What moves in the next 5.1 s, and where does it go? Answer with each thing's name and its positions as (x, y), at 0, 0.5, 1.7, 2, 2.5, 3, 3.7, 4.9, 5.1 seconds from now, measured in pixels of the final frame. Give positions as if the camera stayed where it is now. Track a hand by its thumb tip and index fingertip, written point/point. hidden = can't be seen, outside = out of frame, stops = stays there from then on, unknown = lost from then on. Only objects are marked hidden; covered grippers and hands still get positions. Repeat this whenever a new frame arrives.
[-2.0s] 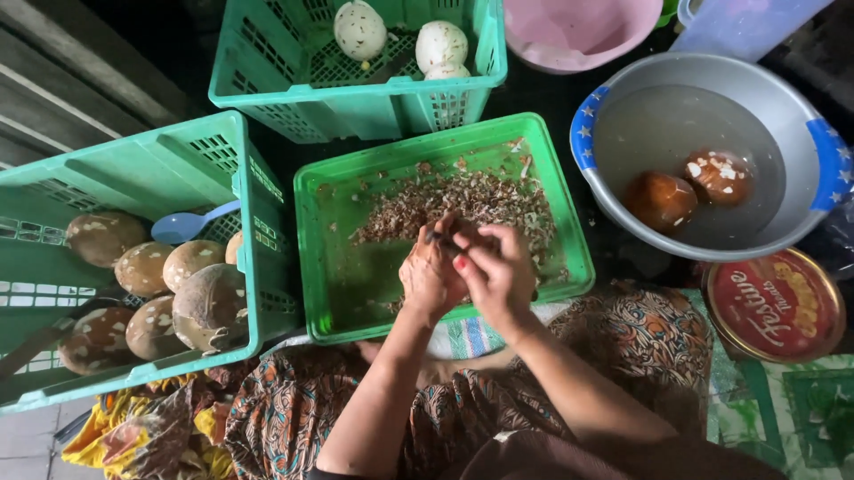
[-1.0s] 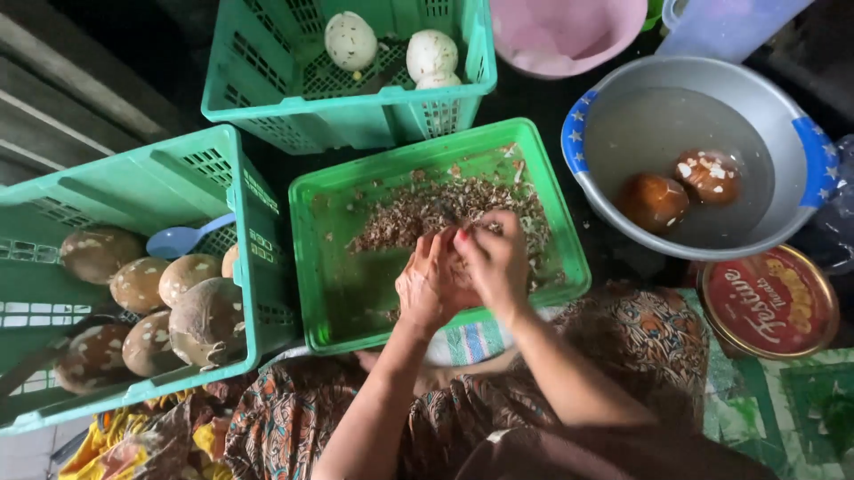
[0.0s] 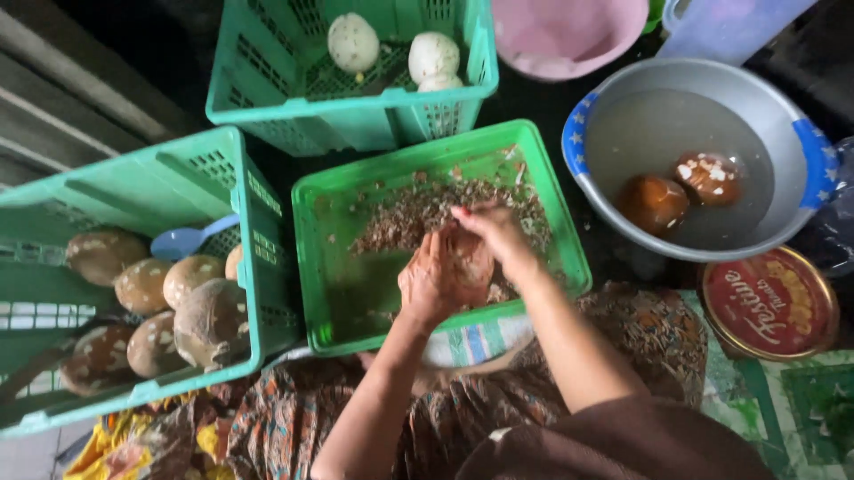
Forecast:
brown partly peeled coconut: (462, 264) (460, 265) (442, 276) (459, 266) (453, 268) (456, 267) (449, 267) (453, 265) (461, 262)
small dark metal peeler: hidden hidden (425, 241) (477, 216) (470, 221) (454, 214) (454, 236) (484, 210) (486, 209)
left hand: (485, 296)/(449, 229) (475, 302)/(456, 217) (469, 270)/(448, 242) (477, 299)/(460, 228) (478, 291)/(445, 236) (464, 273)/(450, 234) (468, 285)/(445, 230) (471, 294)/(448, 227) (485, 295)/(457, 227)
right hand: (448, 218)/(451, 218) (469, 223)/(473, 222) (433, 255)/(430, 236) (475, 220)/(478, 231) (452, 227)/(451, 236) (446, 221)/(453, 221) (455, 247)/(455, 243) (479, 211)/(469, 210) (483, 208)/(472, 209)

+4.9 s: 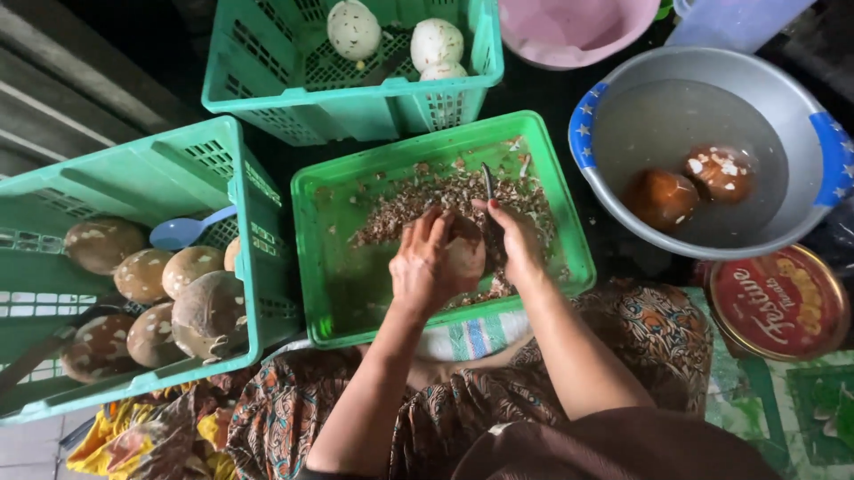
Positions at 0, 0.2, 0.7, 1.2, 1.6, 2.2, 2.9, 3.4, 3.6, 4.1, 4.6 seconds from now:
brown partly peeled coconut: (456, 253) (465, 251) (459, 252) (461, 250) (476, 252) (460, 255) (455, 262) (466, 257) (453, 266) (461, 245) (460, 253)
small dark metal peeler: (490, 197) (492, 197) (473, 216) (478, 208) (481, 203) (485, 196) (462, 227) (480, 203) (443, 234) (485, 216) (472, 218)
left hand: (474, 283)/(453, 215) (488, 285)/(461, 214) (486, 273)/(464, 218) (484, 274)/(466, 209) (480, 261)/(457, 229) (481, 284)/(450, 230) (474, 253)/(452, 226) (486, 287)/(461, 226) (472, 273)/(454, 229) (493, 276)/(444, 213) (488, 276)/(450, 223)
right hand: (484, 198)/(474, 197) (489, 195)/(477, 197) (463, 227)/(462, 226) (464, 221)/(464, 222) (499, 207)/(486, 205) (487, 206)/(477, 206) (460, 244)/(455, 231) (476, 213)/(465, 211) (450, 246)/(447, 225) (472, 228)/(472, 222) (468, 225)/(465, 228)

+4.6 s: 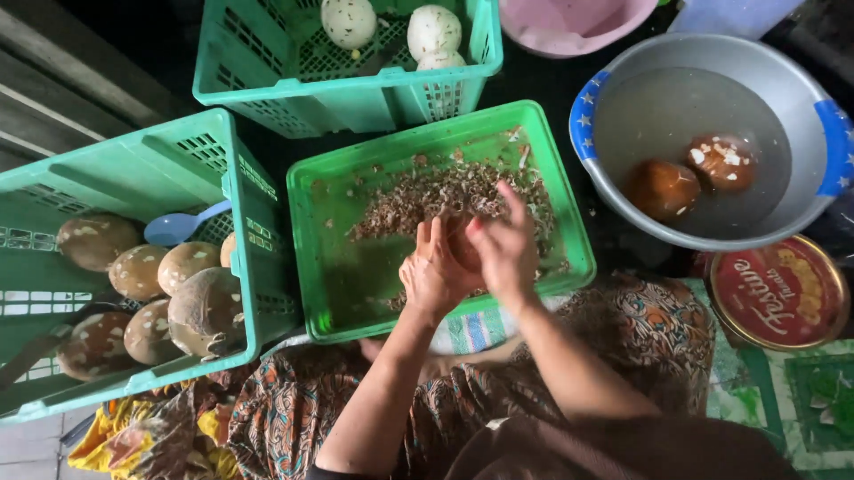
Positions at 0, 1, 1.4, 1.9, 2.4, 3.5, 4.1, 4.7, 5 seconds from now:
small dark metal peeler: (472, 214) (443, 220) (484, 193) (438, 219) (473, 186) (460, 206) (470, 201) (476, 207) (479, 210)
left hand: (488, 273)/(449, 219) (481, 264)/(454, 219) (492, 265)/(438, 194) (471, 255)/(444, 218) (494, 283)/(453, 213) (496, 261)/(462, 223) (495, 271)/(461, 227) (495, 261)/(461, 228) (484, 251)/(463, 228)
right hand: (467, 222)/(464, 225) (452, 230)/(448, 209) (473, 206)/(475, 197) (448, 231)/(446, 214) (468, 195)/(461, 193) (463, 220)/(469, 213) (465, 208)/(475, 216) (472, 213)/(487, 194) (456, 209)/(479, 187)

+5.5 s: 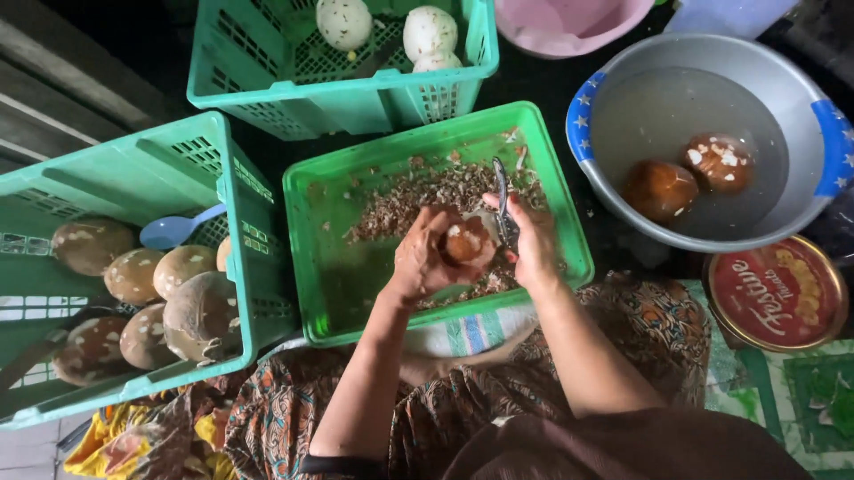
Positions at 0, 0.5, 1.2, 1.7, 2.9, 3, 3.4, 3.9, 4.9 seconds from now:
small dark metal peeler: (503, 200) (501, 196) (466, 215) hidden (454, 198) (481, 170) (485, 189) (443, 212) (488, 194)
left hand: (484, 274)/(462, 221) (492, 265)/(451, 177) (493, 286)/(458, 210) (486, 282)/(456, 217) (484, 268)/(459, 208) (485, 258)/(463, 210) (489, 276)/(464, 212) (486, 247)/(461, 218) (491, 270)/(453, 203)
right hand: (512, 191)/(495, 194) (496, 193)/(498, 200) (467, 227)/(465, 229) (473, 200)/(470, 195) (452, 210)/(454, 207) (483, 187)/(479, 181) (475, 196)/(470, 194) (445, 222)/(448, 212) (482, 208)/(482, 204)

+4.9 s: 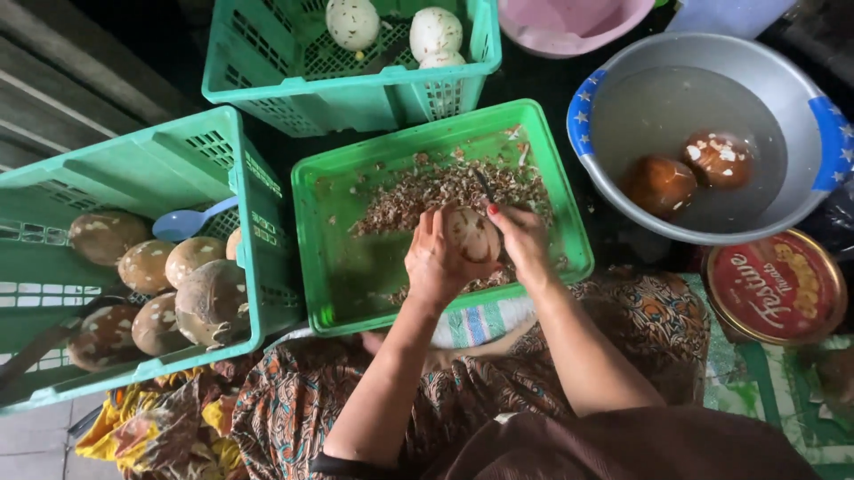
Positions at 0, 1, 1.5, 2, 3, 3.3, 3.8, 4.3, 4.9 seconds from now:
brown partly peeled coconut: (467, 240) (464, 244) (460, 250) (453, 253) (451, 247) (454, 249) (460, 253) (456, 251) (457, 244)
small dark metal peeler: (488, 195) (491, 201) (485, 199) (499, 200) (464, 211) (471, 210) (465, 194) (482, 190) (487, 207)
left hand: (491, 269)/(454, 203) (470, 276)/(451, 212) (478, 285)/(452, 213) (481, 284)/(443, 217) (451, 260)/(459, 217) (465, 269)/(458, 217) (478, 274)/(462, 220) (449, 252)/(460, 214) (482, 272)/(454, 211)
right hand: (482, 209)/(482, 205) (490, 207)/(492, 210) (486, 205)/(487, 208) (500, 206)/(496, 212) (456, 226)/(454, 234) (457, 222)/(458, 229) (466, 208)/(467, 210) (475, 200)/(471, 194) (470, 216)/(466, 217)

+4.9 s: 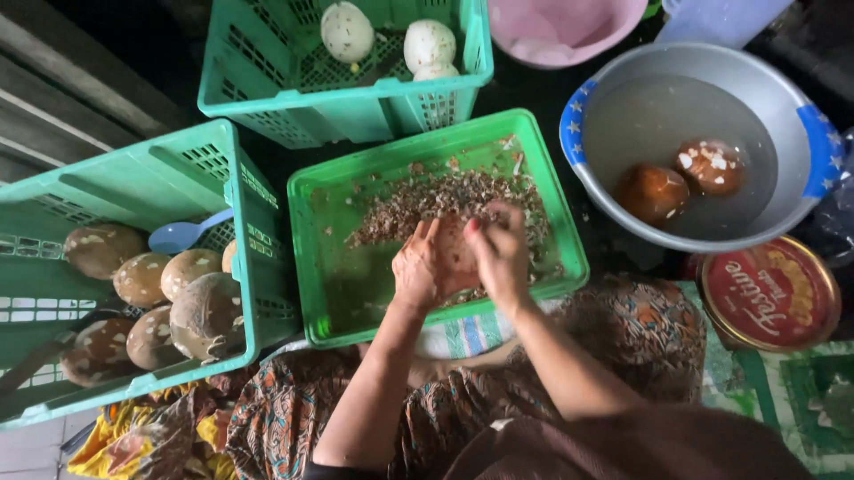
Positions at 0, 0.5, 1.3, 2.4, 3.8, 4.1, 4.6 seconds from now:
small dark metal peeler: (482, 217) (469, 197) (469, 193) (486, 198) (483, 194) (490, 202) (477, 201)
left hand: (477, 283)/(449, 222) (482, 289)/(450, 227) (474, 291)/(452, 226) (479, 282)/(471, 232) (476, 275)/(468, 223) (472, 275)/(465, 228) (471, 269)/(465, 231)
right hand: (465, 226)/(461, 227) (473, 211)/(467, 210) (469, 203)/(463, 205) (478, 207)/(477, 215) (483, 204)/(478, 202) (481, 212)/(477, 203) (474, 213)/(471, 213)

